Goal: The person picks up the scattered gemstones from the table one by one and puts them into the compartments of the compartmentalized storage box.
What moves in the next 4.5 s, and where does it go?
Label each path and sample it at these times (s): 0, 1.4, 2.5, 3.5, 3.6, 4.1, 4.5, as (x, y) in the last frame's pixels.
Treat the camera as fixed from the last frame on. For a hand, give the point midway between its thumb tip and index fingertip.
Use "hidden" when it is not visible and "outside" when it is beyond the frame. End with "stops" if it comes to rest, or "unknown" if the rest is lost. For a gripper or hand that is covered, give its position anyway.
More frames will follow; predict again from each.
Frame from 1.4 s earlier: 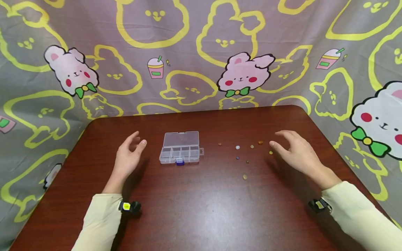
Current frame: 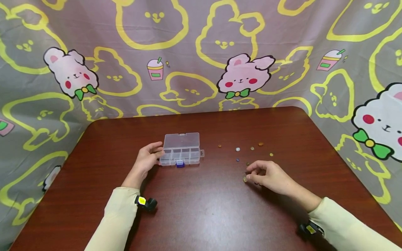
pale yellow oval gemstone: (245, 179) (245, 179) (244, 179) (233, 174) (230, 172) (221, 167) (212, 160)
right hand: (248, 177) (247, 180) (245, 180) (234, 174) (232, 173) (221, 168) (212, 162)

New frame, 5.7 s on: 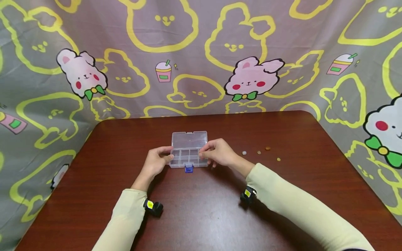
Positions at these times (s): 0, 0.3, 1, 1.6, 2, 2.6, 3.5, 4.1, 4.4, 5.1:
pale yellow oval gemstone: (199, 154) (194, 153) (184, 152) (179, 149) (176, 151) (175, 151) hidden hidden hidden hidden
right hand: (199, 156) (195, 154) (184, 152) (178, 151) (177, 151) (176, 151) (181, 151) (200, 153) (211, 156) (233, 165)

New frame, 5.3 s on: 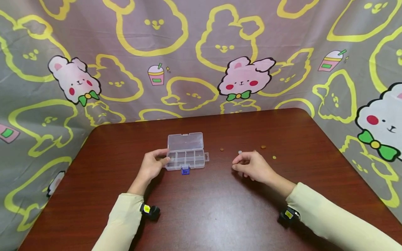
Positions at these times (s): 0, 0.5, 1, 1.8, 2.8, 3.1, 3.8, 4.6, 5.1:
small dark olive gemstone: (250, 167) (250, 167) (250, 167) (251, 167) (250, 167) (251, 167) (248, 168) (238, 166) (228, 164)
right hand: (234, 167) (247, 170) (251, 168) (251, 168) (251, 169) (251, 169) (249, 168) (240, 167) (229, 165)

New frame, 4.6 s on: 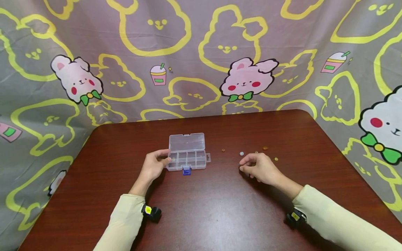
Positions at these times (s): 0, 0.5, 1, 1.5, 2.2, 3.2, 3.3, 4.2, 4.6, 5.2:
small dark olive gemstone: (240, 167) (230, 165) (218, 162) (209, 158) (200, 155) (187, 153) (186, 153) (184, 153) hidden hidden
right hand: (241, 168) (231, 166) (218, 162) (209, 158) (200, 156) (187, 155) (186, 154) (184, 154) (186, 153) (198, 154)

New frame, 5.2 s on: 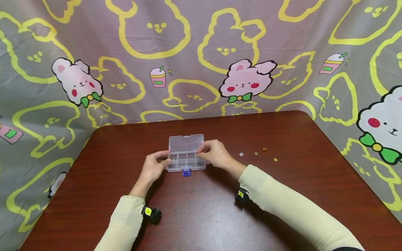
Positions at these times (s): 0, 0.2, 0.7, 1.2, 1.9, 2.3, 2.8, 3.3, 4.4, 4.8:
right hand: (197, 155) (204, 156) (225, 159) (246, 160) (274, 160) (281, 160) (277, 159) stops

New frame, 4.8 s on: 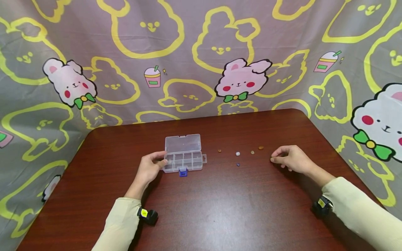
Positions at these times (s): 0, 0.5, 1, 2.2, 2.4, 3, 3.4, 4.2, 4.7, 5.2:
yellow gemstone: (271, 159) (265, 159) (254, 159) (229, 158) (225, 158) (213, 157) (204, 156) (193, 154) (187, 152) (186, 151)
right hand: (273, 160) (266, 161) (255, 161) (230, 160) (226, 160) (214, 158) (204, 158) (192, 156) (186, 153) (185, 153)

